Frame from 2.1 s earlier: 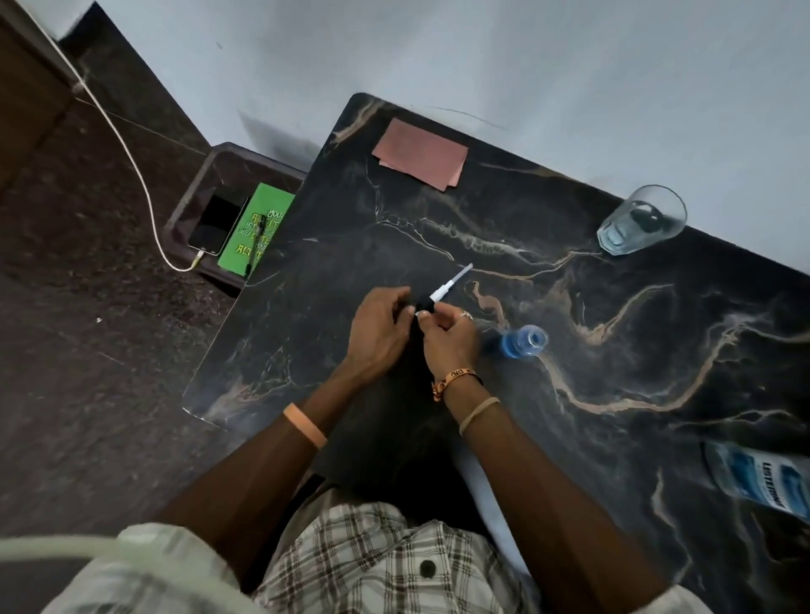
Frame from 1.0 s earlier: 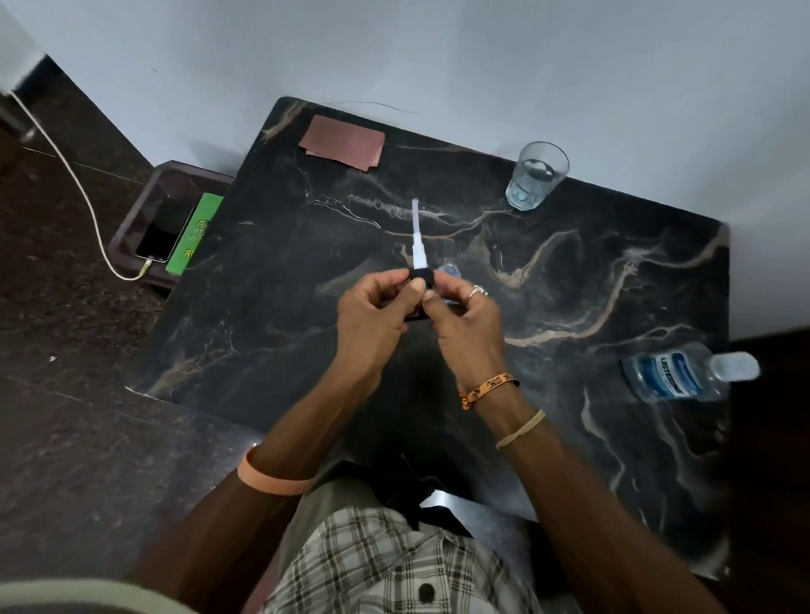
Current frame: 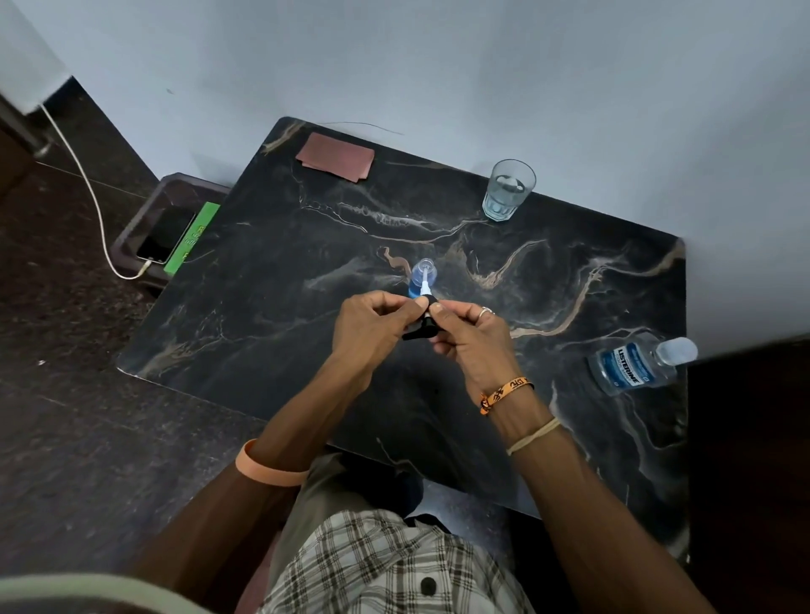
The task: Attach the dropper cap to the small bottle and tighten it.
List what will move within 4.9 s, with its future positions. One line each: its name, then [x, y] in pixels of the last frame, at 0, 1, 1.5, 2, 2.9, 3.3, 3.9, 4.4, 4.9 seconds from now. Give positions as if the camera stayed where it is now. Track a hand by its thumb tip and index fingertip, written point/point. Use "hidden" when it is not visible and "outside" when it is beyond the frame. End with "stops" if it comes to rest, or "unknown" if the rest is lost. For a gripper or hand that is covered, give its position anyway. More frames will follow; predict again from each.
black pump cap with white tube: [428, 308] [427, 302] [430, 298] [435, 240] [425, 263] [426, 263] [423, 260] [423, 259] [422, 250]
left hand: [423, 297]/[417, 304] [421, 289]/[417, 287] [425, 284]/[420, 284] [431, 232]/[428, 248] [417, 254]/[416, 265] [406, 272]/[399, 261] [440, 271]/[427, 257] [434, 274]/[431, 248] [432, 273]/[428, 231]
right hand: [433, 311]/[434, 310] [435, 302]/[435, 296] [438, 294]/[437, 293] [437, 238]/[433, 253] [429, 257]/[428, 268] [449, 271]/[452, 266] [419, 286]/[419, 273] [417, 287]/[424, 286] [410, 288]/[419, 272]

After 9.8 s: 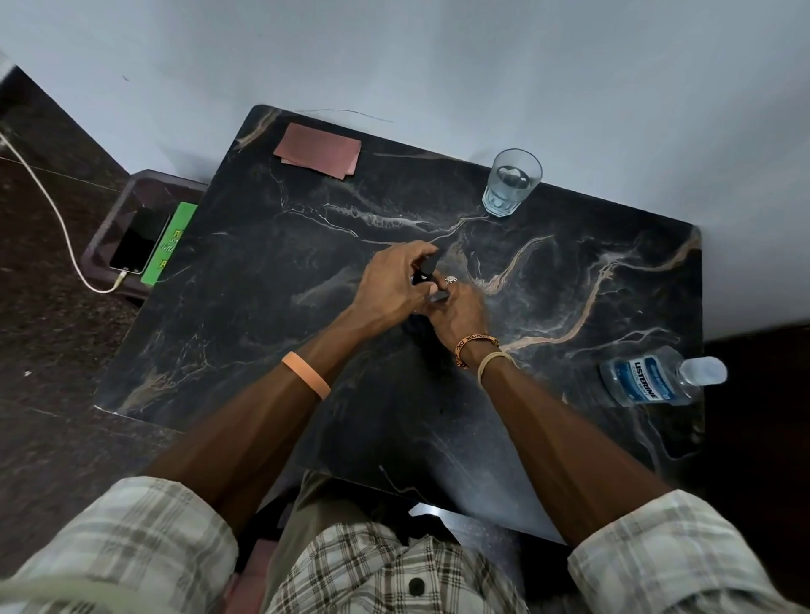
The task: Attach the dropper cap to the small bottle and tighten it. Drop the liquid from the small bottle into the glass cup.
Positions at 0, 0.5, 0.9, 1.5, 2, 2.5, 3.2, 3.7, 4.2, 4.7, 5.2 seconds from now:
clear glass cup: [511, 184] [511, 184] [511, 184] [511, 184] [511, 184] [514, 176] [531, 196] [527, 289] [468, 353] [459, 354] [459, 354]
left hand: [435, 286]/[431, 248] [433, 289]/[429, 246] [434, 289]/[427, 250] [409, 298]/[413, 252] [445, 202]/[427, 160] [503, 206]/[499, 165] [521, 216]/[520, 180] [514, 302]/[512, 275] [433, 384]/[458, 338] [384, 355]/[383, 308] [415, 312]/[415, 292]
right hand: [416, 301]/[418, 276] [412, 304]/[422, 286] [412, 303]/[418, 278] [432, 317]/[455, 261] [493, 218]/[560, 189] [491, 196]/[528, 171] [503, 215]/[554, 190] [499, 311]/[545, 282] [445, 384]/[484, 343] [453, 370]/[515, 318] [400, 287]/[423, 287]

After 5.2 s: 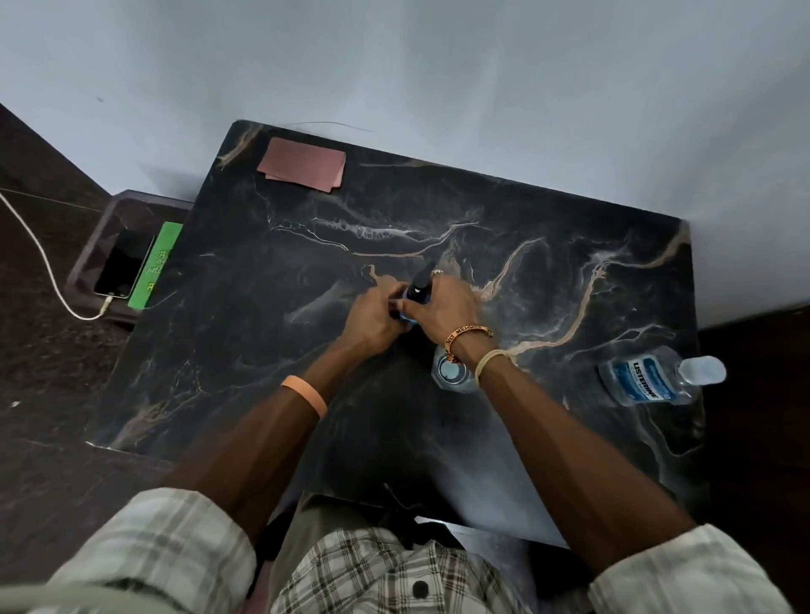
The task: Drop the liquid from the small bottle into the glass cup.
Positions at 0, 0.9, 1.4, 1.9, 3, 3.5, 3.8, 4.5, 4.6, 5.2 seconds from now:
black pump cap with white tube: [420, 286] [588, 346] [502, 396] [490, 392] [490, 391] [500, 388] [492, 392] [505, 388] [512, 387] [450, 294]
small bottle of blue liquid: [409, 313] [564, 372] [505, 426] [495, 421] [494, 419] [504, 420] [497, 420] [505, 420] [508, 419] [440, 333]
left hand: [411, 325]/[410, 306] [550, 392]/[535, 354] [429, 349]/[421, 335] [432, 348]/[433, 345] [434, 349]/[434, 346] [433, 350]/[433, 345] [433, 350]/[433, 345] [433, 351]/[431, 348] [429, 356]/[424, 346] [443, 361]/[431, 315]
right hand: [394, 301]/[417, 299] [541, 348]/[631, 307] [477, 417]/[498, 355] [471, 419]/[478, 357] [472, 411]/[479, 358] [478, 410]/[496, 350] [474, 411]/[481, 358] [477, 406]/[507, 348] [487, 413]/[516, 349] [412, 327]/[465, 243]

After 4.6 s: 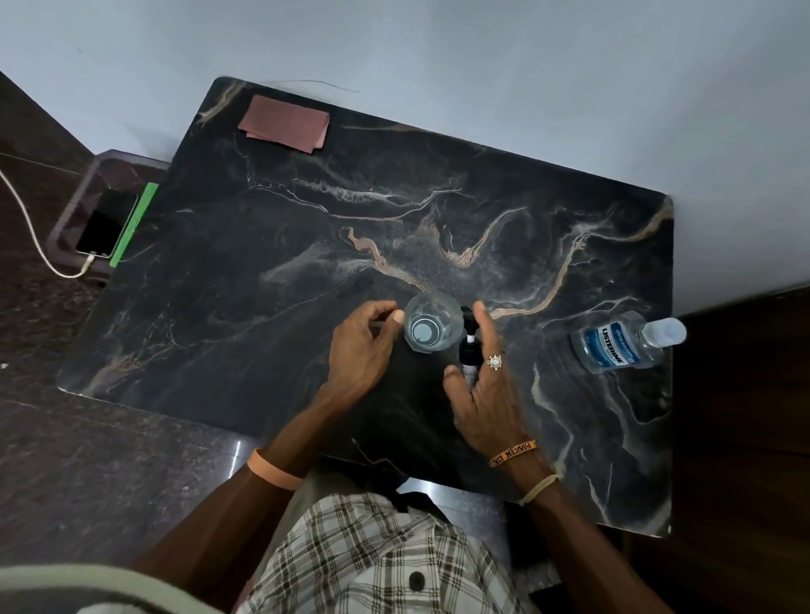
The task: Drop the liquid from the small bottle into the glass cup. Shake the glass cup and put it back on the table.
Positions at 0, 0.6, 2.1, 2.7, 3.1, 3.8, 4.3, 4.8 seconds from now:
black pump cap with white tube: [471, 338] [404, 236] [320, 214] stops
small bottle of blue liquid: [470, 373] [400, 278] [328, 238] stops
clear glass cup: [433, 323] [433, 323] [433, 323] [433, 323] [435, 324] [451, 313] [454, 297] [457, 268]
left hand: [397, 313]/[395, 305] [402, 308]/[391, 262] [324, 264]/[311, 238] [391, 331]/[393, 274] [439, 357]/[436, 299] [457, 346]/[455, 287] [456, 330]/[455, 275] [461, 298]/[461, 242]
right hand: [449, 367]/[477, 302] [370, 271]/[422, 184] [294, 250]/[337, 189] [441, 276]/[444, 232] [425, 374]/[445, 312] [434, 352]/[461, 299] [437, 336]/[467, 286] [436, 301]/[473, 257]

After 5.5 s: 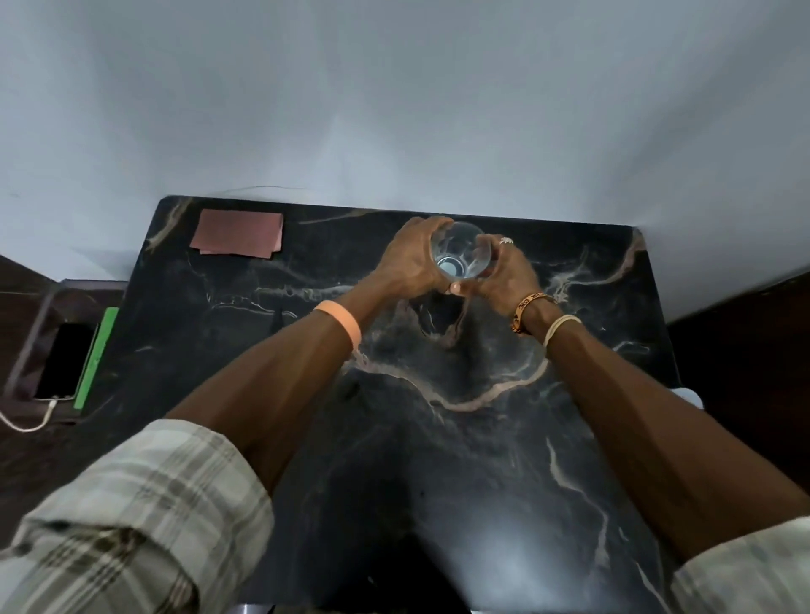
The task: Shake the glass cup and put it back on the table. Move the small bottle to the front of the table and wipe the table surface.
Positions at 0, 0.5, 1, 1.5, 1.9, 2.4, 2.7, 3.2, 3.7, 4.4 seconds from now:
clear glass cup: [459, 252] [466, 223] [463, 222] [461, 225] stops
left hand: [466, 284]/[450, 227] [468, 256]/[454, 201] [463, 255]/[452, 202] [440, 254]/[435, 195] [442, 257]/[441, 200] [455, 309]/[454, 254] [483, 327]/[484, 278] [528, 366]/[538, 324] [533, 409]/[542, 378] [591, 427]/[594, 369]
right hand: [446, 288]/[468, 245] [452, 253]/[473, 217] [451, 251]/[472, 217] [459, 261]/[502, 210] [478, 268]/[520, 209] [485, 312]/[525, 243] [513, 316]/[550, 251] [546, 358]/[583, 303] [547, 435]/[555, 413] [619, 450]/[663, 421]

